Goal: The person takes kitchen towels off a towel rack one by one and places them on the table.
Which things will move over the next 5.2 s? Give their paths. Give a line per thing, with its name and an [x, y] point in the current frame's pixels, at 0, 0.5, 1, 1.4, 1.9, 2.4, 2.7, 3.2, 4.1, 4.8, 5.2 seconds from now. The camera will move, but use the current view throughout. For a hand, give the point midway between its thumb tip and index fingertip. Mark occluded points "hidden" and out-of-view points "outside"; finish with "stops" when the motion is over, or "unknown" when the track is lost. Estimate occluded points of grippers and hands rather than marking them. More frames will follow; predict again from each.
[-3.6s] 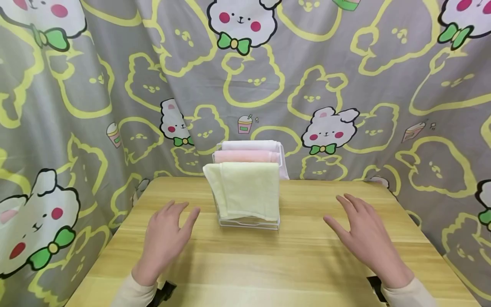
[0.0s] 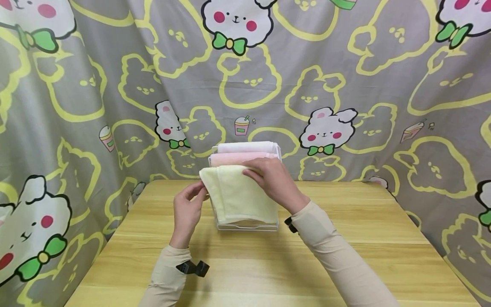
pale yellow towel: [242, 194] [243, 193] [243, 191] [244, 186] [244, 184] [244, 185] [246, 187] [247, 192] [248, 221] [253, 234] [255, 242]
right hand: [241, 171] [242, 171] [243, 167] [245, 162] [248, 160] [249, 161] [252, 162] [257, 165] [259, 188] [262, 206] [262, 212]

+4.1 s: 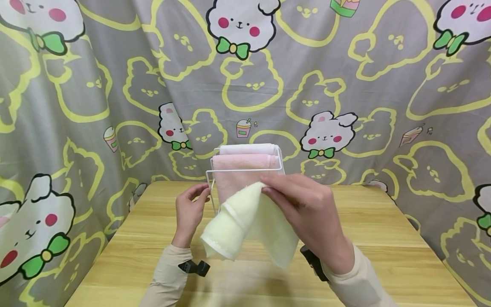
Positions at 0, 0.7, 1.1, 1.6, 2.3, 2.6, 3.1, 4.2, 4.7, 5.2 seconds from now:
pale yellow towel: [252, 218] [257, 233] [258, 240] [262, 247] [256, 262] [257, 255] [254, 255] [251, 263] stops
right hand: [262, 187] [264, 206] [265, 212] [267, 221] [258, 230] [261, 222] [256, 223] [254, 231] [262, 208] [267, 187]

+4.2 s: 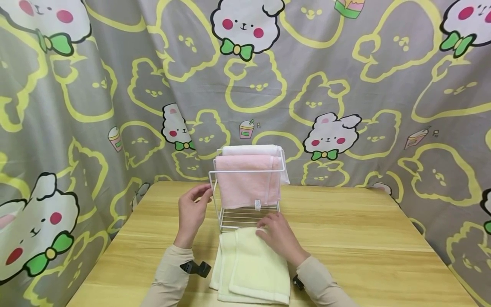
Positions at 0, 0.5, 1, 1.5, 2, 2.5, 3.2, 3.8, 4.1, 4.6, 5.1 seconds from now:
pink towel: [248, 181] [248, 181] [248, 181] [248, 181] [248, 181] [248, 181] [248, 181] [248, 181] [248, 181] [249, 177] [251, 170]
right hand: [257, 232] [264, 209] [269, 188] [266, 170] [260, 156] [255, 154] [248, 159] [248, 161] [247, 159] [248, 154] [254, 144]

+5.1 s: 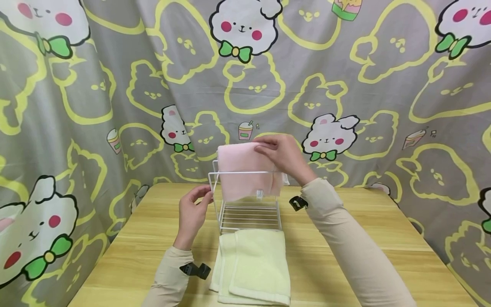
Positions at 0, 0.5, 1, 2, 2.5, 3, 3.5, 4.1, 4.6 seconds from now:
pink towel: [250, 171] [254, 163] [261, 158] [284, 169] [301, 177] [321, 190] [329, 198] [321, 215] [316, 223]
right hand: [253, 145] [263, 139] [273, 138] [304, 147] [323, 151] [337, 160] [343, 168] [333, 190] [325, 200]

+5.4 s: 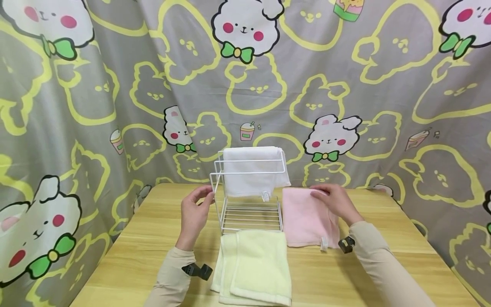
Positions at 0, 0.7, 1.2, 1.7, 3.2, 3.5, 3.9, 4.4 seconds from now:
right hand: [312, 191] [306, 198] [311, 194] [312, 170] [260, 147] [258, 152] [254, 153] [254, 149]

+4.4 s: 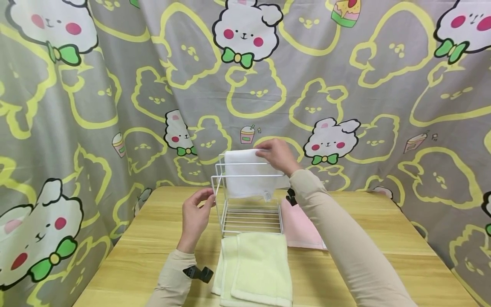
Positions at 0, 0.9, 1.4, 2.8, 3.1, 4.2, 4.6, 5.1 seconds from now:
white towel: [255, 172] [258, 161] [261, 156] [290, 168] [300, 175] [342, 222] [340, 247] [335, 275]
right hand: [254, 152] [263, 136] [271, 133] [325, 145] [335, 151] [358, 193] [347, 216] [335, 243]

